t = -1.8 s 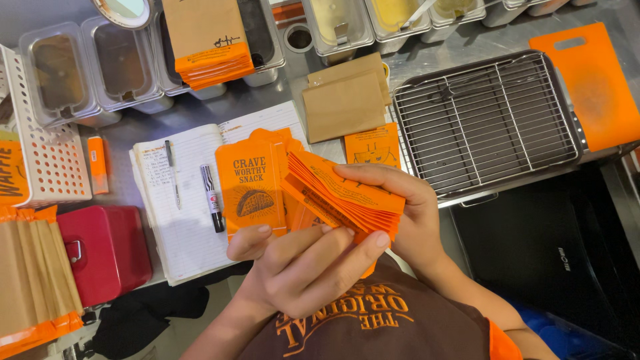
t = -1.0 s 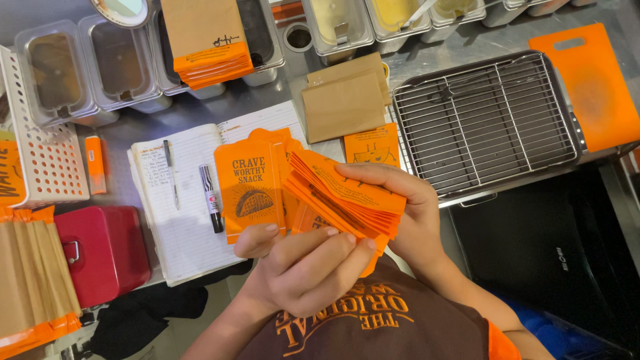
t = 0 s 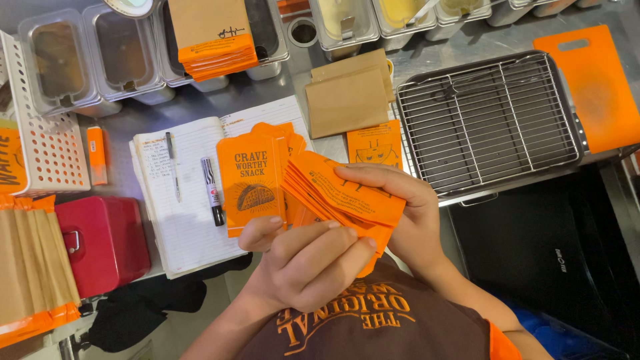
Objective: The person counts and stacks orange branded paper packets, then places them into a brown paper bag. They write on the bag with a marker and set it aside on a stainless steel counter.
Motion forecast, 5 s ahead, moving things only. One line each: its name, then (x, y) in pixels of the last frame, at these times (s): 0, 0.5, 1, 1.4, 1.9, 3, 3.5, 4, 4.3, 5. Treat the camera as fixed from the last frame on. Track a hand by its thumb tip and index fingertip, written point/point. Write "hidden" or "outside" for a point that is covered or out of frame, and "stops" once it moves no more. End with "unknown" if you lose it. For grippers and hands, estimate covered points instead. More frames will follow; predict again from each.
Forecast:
stack of orange paper packets: (344, 200) (344, 199) (332, 198) (291, 194) (335, 219) (359, 204) (356, 206) stops
small batch of orange paper packets: hidden hidden (356, 159) (372, 160) (368, 147) stops
left hand: (359, 242)/(373, 242) (359, 240)/(371, 233) (286, 191)/(280, 188) (264, 185)/(252, 174) (325, 192)/(325, 175) (342, 248)/(361, 240) (345, 249)/(369, 240) (344, 249)/(361, 251) (348, 248)/(363, 249) (348, 243)/(357, 244)
right hand: (357, 202)/(344, 172) (356, 201)/(343, 172) (383, 186)/(375, 188) (386, 175)/(399, 145) (335, 226)/(316, 196) (377, 197)/(366, 173) (372, 200)/(363, 178) stops

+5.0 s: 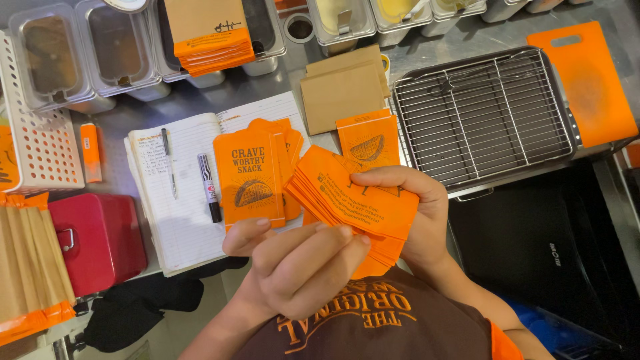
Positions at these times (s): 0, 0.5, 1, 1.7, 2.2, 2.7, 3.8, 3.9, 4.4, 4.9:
stack of orange paper packets: (355, 205) (360, 207) (285, 198) (278, 184) (291, 184) (284, 183) (256, 187) (255, 186) (281, 189) (286, 192)
loose pile of orange paper packets: (255, 173) (255, 173) (255, 173) (255, 173) (255, 173) (255, 173) (255, 173) (255, 173) (281, 176) hidden
left hand: (350, 241)/(360, 243) (340, 206)/(356, 191) (271, 162)/(281, 136) (275, 184)/(241, 156) (273, 171)/(242, 155) (263, 167)/(240, 154) (222, 175)/(209, 168) (221, 176)/(208, 168) (256, 173)/(225, 149) (272, 179)/(262, 164)
right hand: (370, 196)/(362, 179) (368, 190)/(363, 171) (302, 211)/(294, 196) (317, 187)/(313, 169) (316, 184)/(317, 174) (311, 184)/(313, 172) (314, 187)/(304, 173) (314, 187)/(304, 173) (317, 185)/(318, 155) (306, 192)/(317, 151)

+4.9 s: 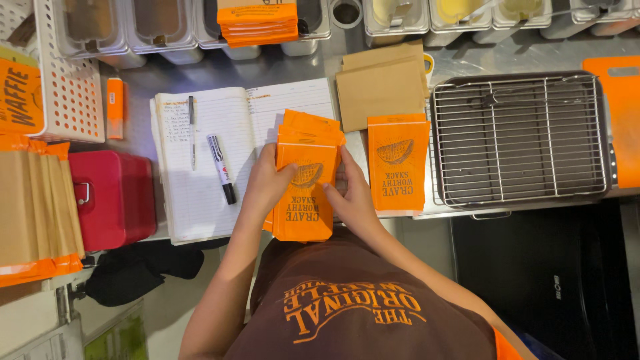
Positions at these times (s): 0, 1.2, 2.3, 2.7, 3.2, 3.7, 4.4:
stack of orange paper packets: (305, 182) (310, 172) (303, 165) (300, 166) (300, 166) (296, 165) (297, 156)
left hand: (294, 167)/(285, 149) (299, 178)/(265, 147) (302, 187)/(305, 165) (308, 192)/(311, 175) (313, 198)/(317, 181) (311, 196)/(321, 178) (275, 144)/(260, 121)
right hand: (325, 185)/(344, 146) (314, 179)/(331, 136) (307, 176)/(311, 156) (306, 182)/(310, 158) (306, 178)/(310, 157) (309, 172)/(310, 156) (319, 171)/(326, 125)

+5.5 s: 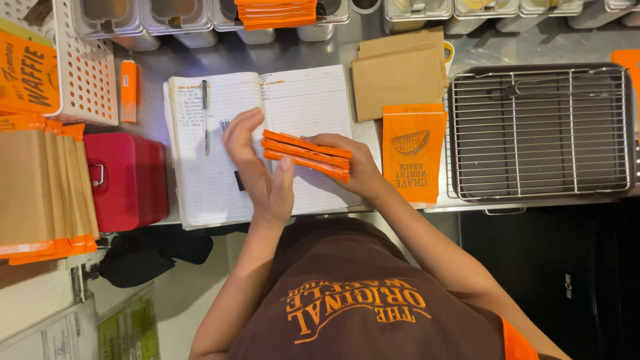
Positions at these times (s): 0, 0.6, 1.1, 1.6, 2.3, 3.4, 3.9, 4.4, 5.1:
stack of orange paper packets: (307, 155) (309, 151) (311, 149) (311, 148) (302, 155) (340, 189) (420, 187) (421, 180) (384, 183)
brown paper bag: (397, 84) (397, 84) (397, 84) (397, 84) (397, 84) (397, 84) (394, 77) (322, 123) (298, 138)
left hand: (288, 155)/(268, 120) (333, 184)/(325, 156) (338, 186)/(331, 159) (342, 190)/(338, 165) (341, 176)/(346, 129) (302, 182)/(307, 177) (361, 106)/(375, 79) (284, 113)/(290, 97) (291, 161)/(256, 134)
right hand: (314, 164)/(313, 140) (313, 168)/(313, 136) (313, 166)/(314, 136) (312, 167)/(313, 137) (312, 169)/(311, 143) (365, 209)/(352, 194) (430, 213)/(424, 195) (430, 206)/(423, 188) (403, 202)/(397, 187)

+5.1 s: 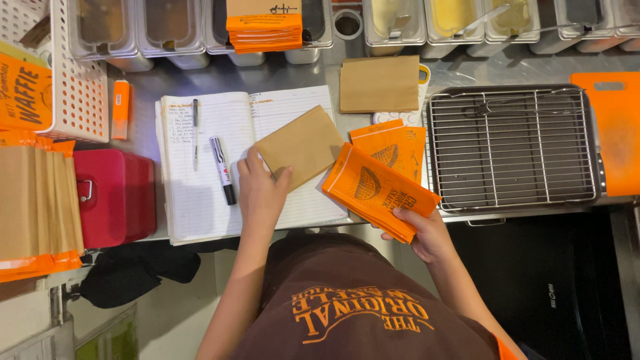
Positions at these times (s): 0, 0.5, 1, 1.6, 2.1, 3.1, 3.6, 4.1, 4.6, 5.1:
stack of orange paper packets: (380, 191) (371, 207) (372, 201) (355, 210) (371, 159) (393, 153) (399, 153) (381, 158) (350, 172) (338, 172)
brown paper bag: (298, 148) (311, 143) (271, 134) (286, 140) stops
left hand: (290, 171)/(256, 145) (283, 161)/(267, 132) (234, 155)/(210, 142) (279, 175)/(279, 155) (324, 186)/(331, 165) (365, 234)/(359, 182) (326, 201)/(339, 173) (308, 185)/(310, 148) (326, 181)/(322, 164) (318, 191)/(309, 168)
right hand: (399, 209)/(392, 196) (401, 234)/(392, 216) (404, 221)/(381, 209) (384, 218)/(364, 201) (393, 151)/(418, 103) (419, 138)/(376, 118) (417, 169)/(384, 125) (416, 168)/(382, 135) (353, 181)/(350, 162) (339, 191)/(336, 174)

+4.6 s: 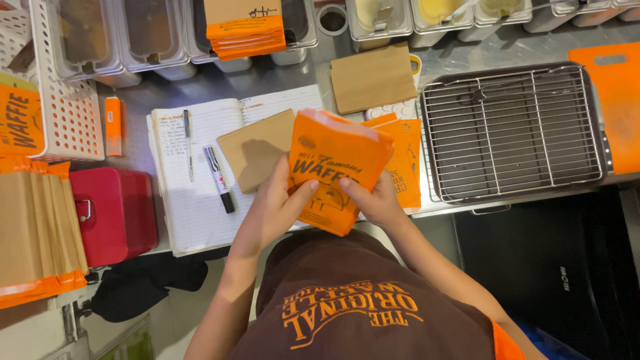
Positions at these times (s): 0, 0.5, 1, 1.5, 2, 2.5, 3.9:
stack of orange paper packets: (337, 172) (327, 173) (314, 160) (390, 170) (355, 174) (353, 177) (365, 187)
brown paper bag: (257, 149) (257, 149) (257, 149) (257, 149) (247, 129) (264, 124) (270, 165)
left hand: (312, 184)/(308, 166) (309, 193)/(298, 170) (298, 159)/(300, 148) (240, 172)/(221, 180) (249, 154)/(226, 133) (252, 140)/(229, 128) (242, 140)/(236, 132)
right hand: (341, 180)/(337, 161) (329, 191)/(325, 174) (364, 187)/(344, 170) (415, 191)/(408, 177) (380, 189)/(375, 176) (379, 190)/(374, 179) (391, 199)/(385, 187)

